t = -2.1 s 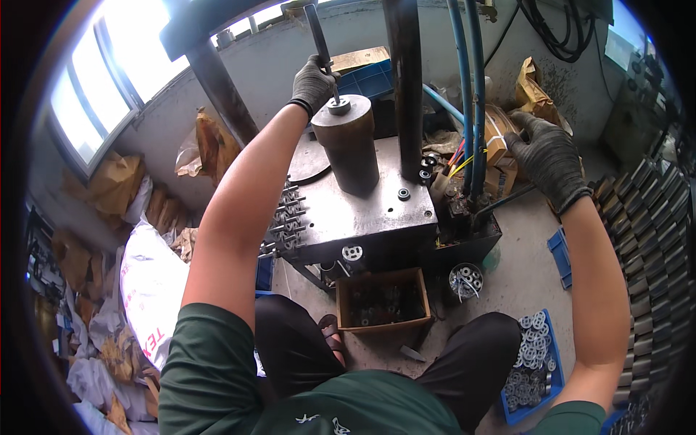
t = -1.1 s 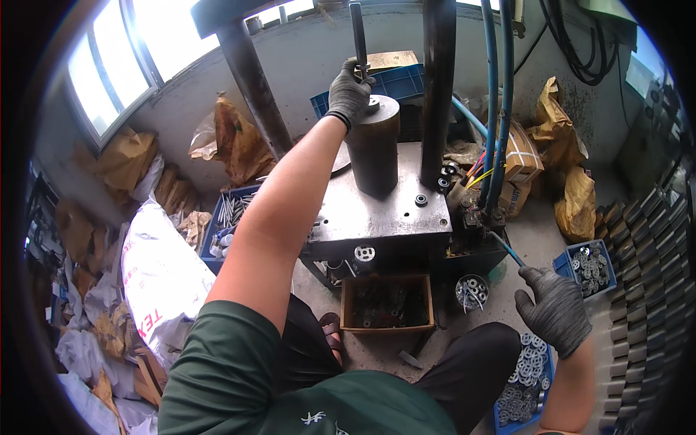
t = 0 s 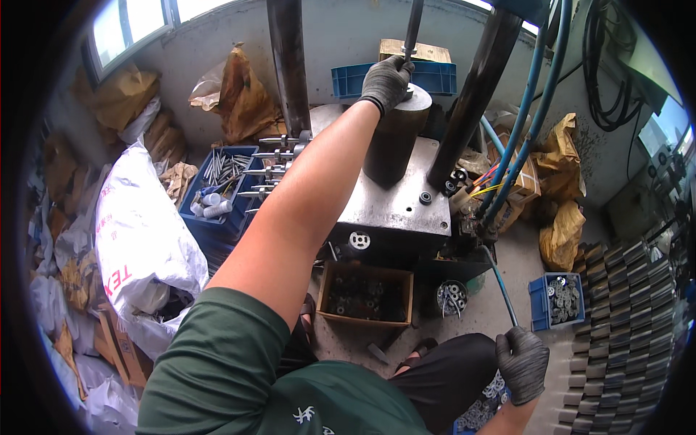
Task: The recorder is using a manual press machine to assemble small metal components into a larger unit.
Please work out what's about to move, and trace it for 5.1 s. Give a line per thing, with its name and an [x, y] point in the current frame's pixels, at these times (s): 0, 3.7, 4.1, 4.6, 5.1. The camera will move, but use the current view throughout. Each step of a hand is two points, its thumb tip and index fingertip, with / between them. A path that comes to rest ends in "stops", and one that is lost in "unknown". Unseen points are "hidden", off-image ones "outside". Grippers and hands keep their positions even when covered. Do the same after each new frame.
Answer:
press lever with ball knob: [503, 290] [507, 289] [508, 286] [521, 268] [533, 221]
steel pressing sleeve: [414, 22] [407, 50] [408, 50] [408, 51] [405, 43]
right hand: [501, 338]/[509, 343] [511, 341]/[509, 333] [513, 337]/[511, 327] [556, 266]/[555, 254] [550, 145]/[566, 160]

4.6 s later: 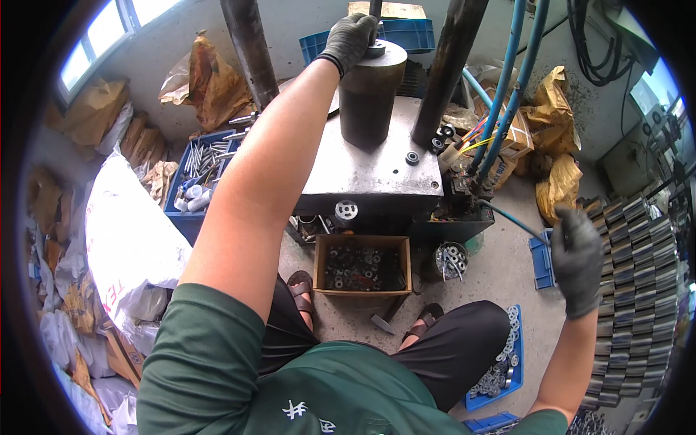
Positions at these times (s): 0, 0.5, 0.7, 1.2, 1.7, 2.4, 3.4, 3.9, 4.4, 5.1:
press lever with ball knob: [522, 226] [529, 175] [527, 174] [525, 180] [519, 226] [523, 238] stops
steel pressing sleeve: [375, 8] [371, 1] outside [374, 137] [373, 169] stops
steel shaft with rotor and bearing: [373, 48] [372, 46] [370, 46] [382, 219] [385, 223] [401, 230] [338, 202] [251, 103] [262, 99] [262, 99]
left hand: [372, 19]/[375, 30] [377, 21]/[377, 21] [376, 27]/[375, 22] [379, 174]/[388, 191] [384, 192]/[389, 202] [403, 241]/[402, 222] [341, 194]/[340, 184] [238, 96]/[241, 93] [216, 114]/[223, 115] [227, 290]/[225, 289]
right hand: [559, 223]/[558, 210] [541, 93]/[560, 110] [539, 85]/[559, 109] [550, 111]/[562, 120] [549, 218]/[556, 218] [425, 235]/[401, 225] [408, 226]/[389, 230] [404, 220]/[385, 223] [420, 228]/[399, 228] [447, 240]/[431, 235]

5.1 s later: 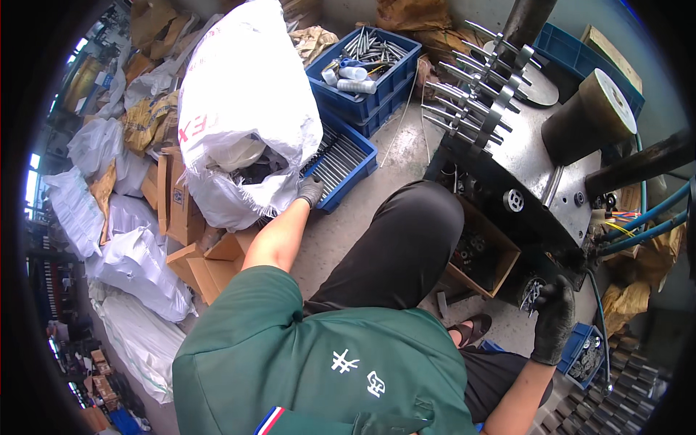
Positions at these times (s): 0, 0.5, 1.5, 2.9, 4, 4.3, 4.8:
steel shaft: hidden hidden hidden [558, 127] [556, 230] [551, 257] [552, 249]
left hand: [322, 180]/[318, 178] [323, 182]/[317, 174] [309, 170]/[306, 163] [548, 119]/[569, 129] [535, 251]/[538, 238] [529, 261]/[538, 249] [532, 254]/[539, 245]
right hand: [571, 291]/[560, 276] [527, 286]/[518, 281] [455, 263]/[455, 257] [454, 254]/[458, 253] [559, 268]/[557, 252] [555, 262]/[542, 246] [560, 267]/[547, 250]

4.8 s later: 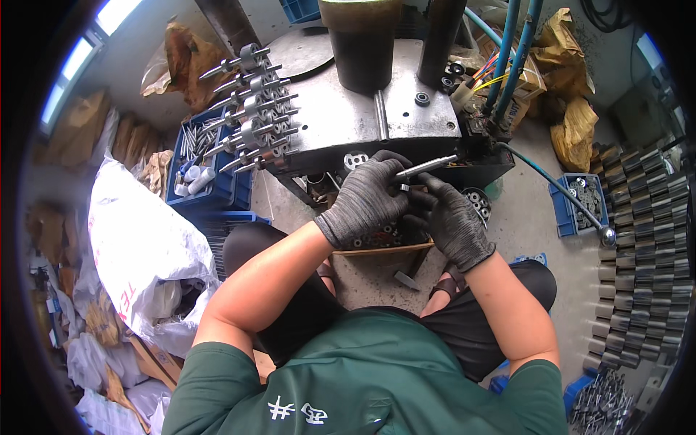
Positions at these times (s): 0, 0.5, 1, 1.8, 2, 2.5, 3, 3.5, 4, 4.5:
steel shaft: [420, 169] [414, 164] [411, 155] [427, 188] [427, 188] [431, 192] [430, 178] [389, 116] [411, 173] [413, 172]
small ball bearing: [405, 187] [403, 186] [441, 165] [445, 168] [444, 168] [446, 171] [424, 181] [391, 119] [404, 155] [408, 159]
perforated metal rotor: [356, 161] [356, 161] [356, 161] [356, 161] [356, 161] [356, 161] [356, 161] [356, 161] [381, 107] [421, 33]
left hand: [402, 192]/[404, 177] [406, 190]/[402, 173] [399, 183]/[405, 180] [418, 208]/[421, 199] [420, 209]/[423, 201] [420, 213]/[427, 205] [416, 205]/[422, 192] [395, 144]/[407, 140] [418, 172]/[422, 177] [419, 175]/[422, 182]
right hand: [440, 176]/[420, 173] [426, 182]/[413, 173] [451, 169]/[447, 154] [454, 164]/[440, 155] [452, 165]/[438, 157] [457, 171]/[439, 158] [435, 175]/[416, 159] [382, 186]/[384, 166] [414, 209]/[410, 204] [447, 43]/[432, 32]

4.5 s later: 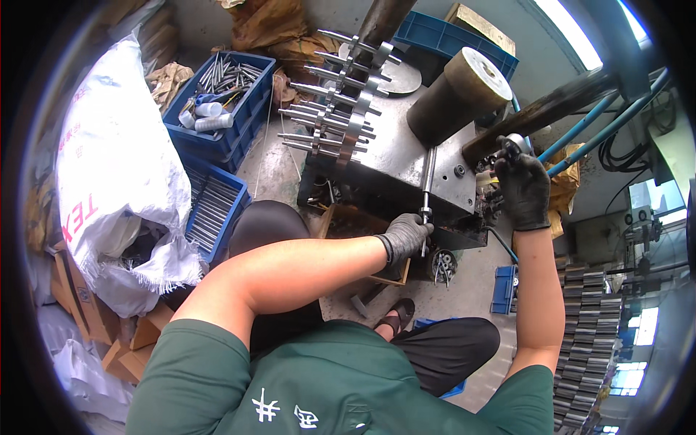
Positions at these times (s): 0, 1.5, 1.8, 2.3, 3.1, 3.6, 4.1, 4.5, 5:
press lever with ball knob: [505, 246] [531, 275] [546, 260] [543, 239] [528, 264] [510, 279] stops
steel pressing sleeve: [430, 170] [442, 162] [424, 26] outside outside [506, 2] [509, 6] [512, 10] [507, 17]
steel shaft: [425, 223] [428, 199] [482, 109] [473, 42] [484, 44] [493, 42] [496, 45] stops
small ball bearing: [426, 211] [431, 195] [477, 92] [476, 20] [495, 31] [500, 34] [502, 37] [507, 37] [505, 42]
perforated metal rotor: [515, 145] [500, 76] stops
left hand: [431, 228]/[428, 233] [424, 207]/[441, 181] [484, 114]/[488, 90] [478, 31]/[480, 18] [493, 48]/[491, 33] [499, 49]/[488, 47] [503, 52]/[492, 48] [507, 54]/[495, 52] [508, 56]/[498, 52]
right hand: [520, 157]/[514, 141] [537, 307]/[540, 301] [567, 246]/[574, 245] [573, 212]/[575, 208] [527, 298]/[530, 286] [501, 322]/[504, 322] [504, 320]/[508, 324] stops

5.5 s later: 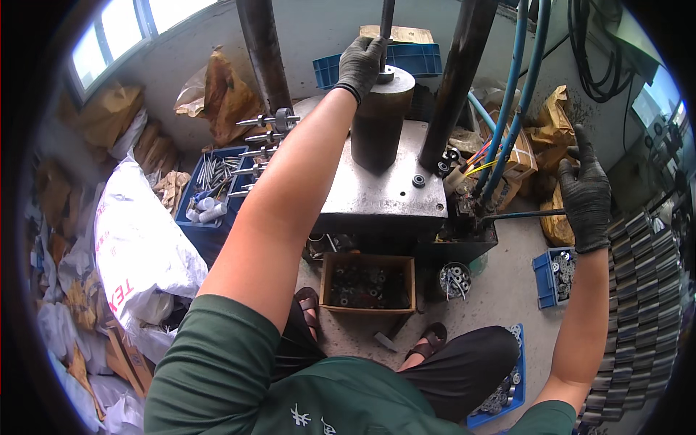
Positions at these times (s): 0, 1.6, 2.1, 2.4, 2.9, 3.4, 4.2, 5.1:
press lever with ball knob: [529, 214] [510, 268] [509, 267] [510, 266] [525, 206] [522, 202] [524, 260] [524, 260]
steel pressing sleeve: [387, 17] [381, 24] [381, 25] [383, 26] [377, 22] [384, 40] [373, 185] [359, 191]
steel shaft: [383, 61] [378, 62] [378, 62] [380, 62] [376, 60] [379, 67] [378, 233] [378, 245]
small ball bearing: [385, 41] hidden hidden hidden hidden hidden [379, 221] [384, 249]
perforated metal rotor: [385, 75] [385, 75] [385, 75] [385, 75] [381, 74] [388, 74] [378, 239] [396, 258]
left hand: [386, 38]/[384, 47] [382, 45]/[383, 51] [381, 46]/[381, 51] [383, 48]/[382, 52] [381, 44]/[383, 46] [388, 64]/[387, 53] [379, 206]/[378, 209] [386, 263]/[385, 247]
right hand: [568, 166]/[577, 132] [519, 314]/[518, 305] [518, 319]/[515, 311] [520, 318]/[517, 309] [560, 139]/[561, 122] [552, 140]/[555, 136] [474, 288]/[478, 272] [424, 262]/[397, 257]

